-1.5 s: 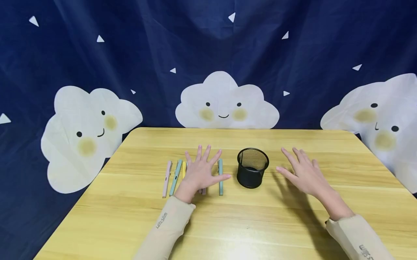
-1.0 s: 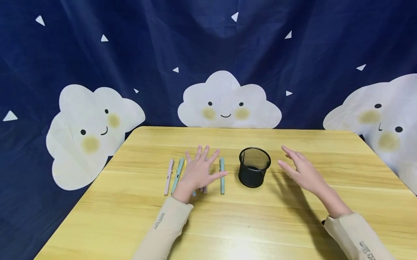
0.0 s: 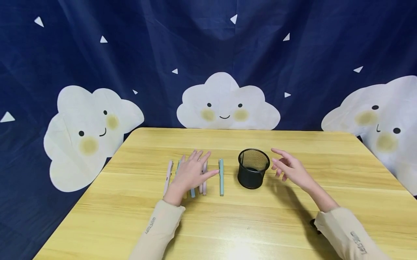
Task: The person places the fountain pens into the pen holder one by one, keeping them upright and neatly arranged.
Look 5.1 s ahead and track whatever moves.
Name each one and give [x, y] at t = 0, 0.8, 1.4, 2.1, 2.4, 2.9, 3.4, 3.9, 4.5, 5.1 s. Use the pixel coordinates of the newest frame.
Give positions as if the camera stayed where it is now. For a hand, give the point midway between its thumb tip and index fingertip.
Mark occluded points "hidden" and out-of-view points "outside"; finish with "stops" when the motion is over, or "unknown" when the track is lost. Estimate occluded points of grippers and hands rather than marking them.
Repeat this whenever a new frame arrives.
left hand: [213, 162] [203, 164] [190, 161] [177, 163] [172, 164] [168, 163] [167, 165] [167, 164] [169, 165] [171, 168]
right hand: [272, 155] [263, 157] stops

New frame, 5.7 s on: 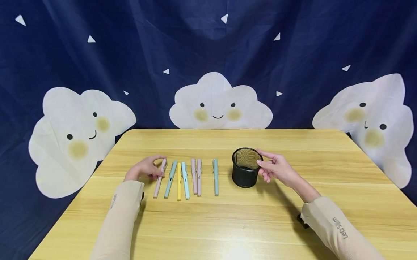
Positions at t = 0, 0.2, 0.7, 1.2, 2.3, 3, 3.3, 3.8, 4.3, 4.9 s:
pale pink fountain pen: [160, 178] [159, 177] [160, 174] [166, 170] [177, 165] [188, 160] [193, 158] [198, 156] [205, 152] [213, 146]
left hand: [163, 167] [162, 166] [162, 162] [169, 157] [180, 152] [189, 147] [193, 145] [199, 142] [205, 138] [214, 131]

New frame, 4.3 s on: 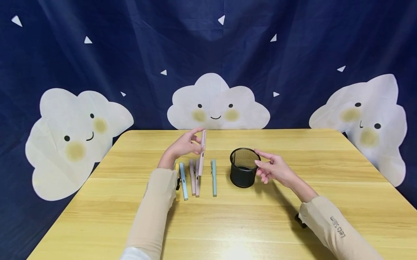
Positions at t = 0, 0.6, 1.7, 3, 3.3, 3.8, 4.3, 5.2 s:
pale pink fountain pen: [203, 152] [211, 146] [230, 138] [242, 149] [243, 152] [245, 156] [245, 162] [244, 163]
left hand: [203, 139] [212, 132] [227, 123] [242, 134] [244, 137] [245, 140] [247, 144] [246, 145]

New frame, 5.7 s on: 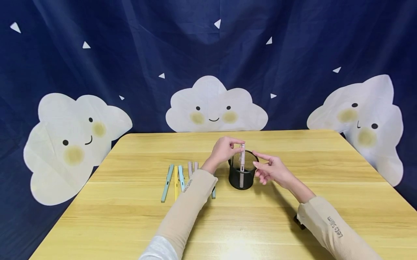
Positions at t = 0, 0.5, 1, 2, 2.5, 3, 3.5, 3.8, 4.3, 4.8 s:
left hand: [244, 146] [243, 142] [241, 141] [230, 148] [220, 150] [211, 154] [202, 154] [196, 155] [186, 158] [175, 158]

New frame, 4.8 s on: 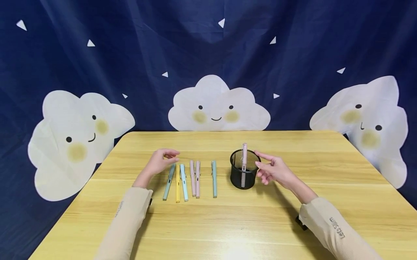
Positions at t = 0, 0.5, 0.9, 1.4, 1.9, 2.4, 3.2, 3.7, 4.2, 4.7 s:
teal green fountain pen: [169, 182] [169, 182] [169, 182] [169, 182] [169, 182] [168, 181] [166, 180] [166, 179] [170, 174] [174, 172]
left hand: [177, 157] [171, 160] [170, 165] [171, 168] [171, 170] [172, 170] [170, 169] [169, 168] [173, 162] [177, 159]

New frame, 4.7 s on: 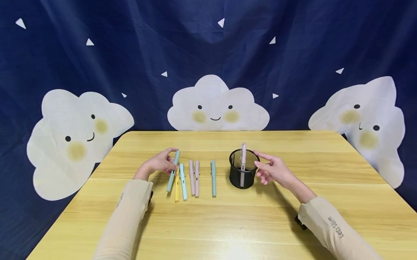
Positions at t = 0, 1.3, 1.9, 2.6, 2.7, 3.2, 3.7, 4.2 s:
teal green fountain pen: [173, 171] [191, 164] [195, 160] [202, 155] [202, 154] [207, 152] [209, 148] [214, 144]
left hand: [177, 159] [195, 150] [199, 146] [206, 142] [207, 141] [210, 138] [213, 134] [218, 129]

